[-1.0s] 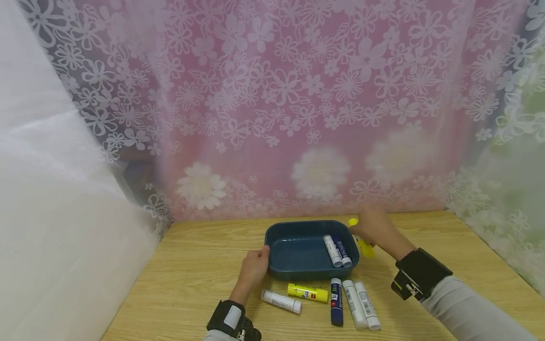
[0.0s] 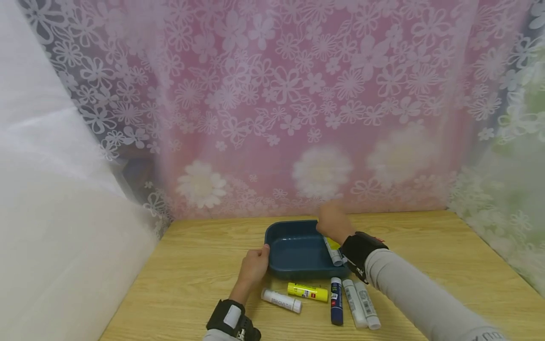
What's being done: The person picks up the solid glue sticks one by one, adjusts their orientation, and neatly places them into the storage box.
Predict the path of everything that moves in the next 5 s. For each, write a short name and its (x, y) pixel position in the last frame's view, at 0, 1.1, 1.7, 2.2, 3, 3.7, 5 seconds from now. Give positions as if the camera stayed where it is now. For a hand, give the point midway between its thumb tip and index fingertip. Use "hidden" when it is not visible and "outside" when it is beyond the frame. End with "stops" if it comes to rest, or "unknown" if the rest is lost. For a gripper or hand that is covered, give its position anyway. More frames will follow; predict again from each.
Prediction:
yellow glue stick: (329, 236) (322, 250) stops
right hand: (328, 223) (319, 235) (320, 235) (319, 238) (320, 240) (322, 239) (327, 240)

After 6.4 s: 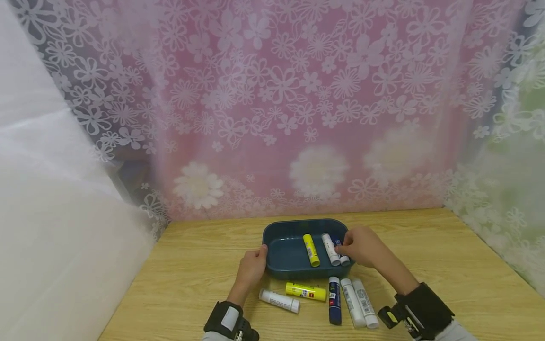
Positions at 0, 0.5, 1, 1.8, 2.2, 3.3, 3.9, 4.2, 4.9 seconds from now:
white glue stick with gray print: (365, 304) (365, 304) (365, 304) (366, 301) (366, 297) (369, 295) (370, 295) (370, 294) (373, 288)
right hand: (344, 253) (357, 273) (365, 283) (364, 286) (364, 285) (366, 284) (367, 285) (367, 285) (370, 276)

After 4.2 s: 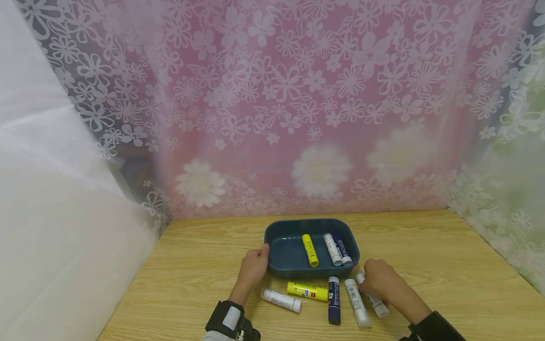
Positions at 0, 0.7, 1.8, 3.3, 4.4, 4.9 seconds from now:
white glue stick with gray print: (373, 296) (376, 289) (355, 238) (322, 244) (320, 248) (320, 248)
right hand: (369, 286) (373, 277) (352, 233) (323, 234) (319, 238) (319, 238)

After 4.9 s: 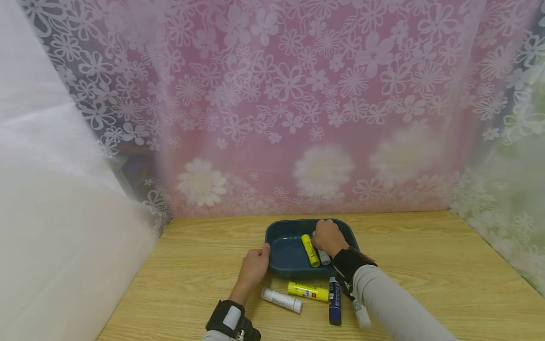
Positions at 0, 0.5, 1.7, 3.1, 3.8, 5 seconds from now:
right hand: (320, 238) (320, 238) (321, 239) (323, 239) (328, 231) (358, 257)

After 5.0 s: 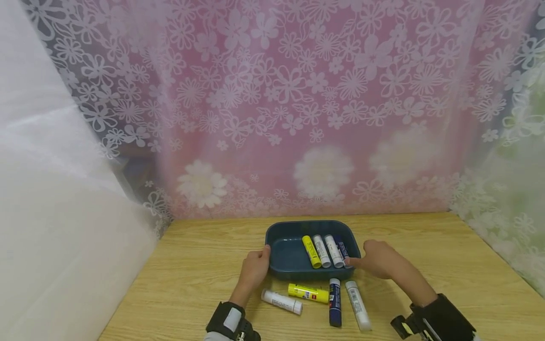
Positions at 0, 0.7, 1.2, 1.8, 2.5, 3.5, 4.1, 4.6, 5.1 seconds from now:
white glue stick: (359, 305) (359, 305) (358, 306) (358, 306) (358, 306) (331, 257) (329, 258) (323, 252) (318, 250)
left hand: (275, 251) (274, 251) (274, 250) (274, 249) (274, 249) (274, 250) (273, 247) (263, 230) (318, 248)
right hand: (358, 259) (351, 289) (355, 295) (356, 294) (354, 294) (335, 251) (332, 250) (326, 243) (321, 239)

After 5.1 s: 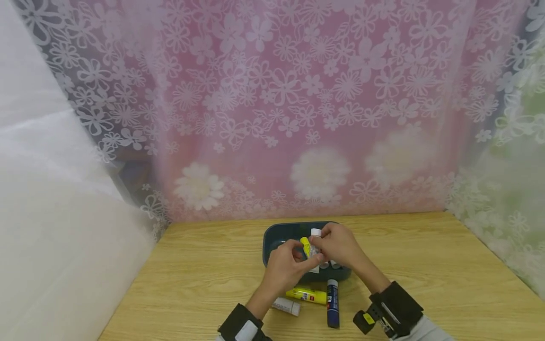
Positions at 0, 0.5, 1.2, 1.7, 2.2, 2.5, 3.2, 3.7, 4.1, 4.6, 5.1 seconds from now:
white glue stick: (315, 251) (314, 250) (315, 250) (309, 249) (308, 254) (308, 254) (310, 246) (310, 244) (310, 246) (306, 238) (291, 230)
left hand: (315, 249) (320, 256) (319, 256) (307, 256) (306, 256) (306, 254) (312, 238) (315, 235) (315, 238) (311, 230) (298, 223)
right hand: (318, 240) (318, 241) (320, 241) (320, 241) (314, 254) (313, 257) (316, 252) (313, 247) (312, 250) (318, 242) (335, 241)

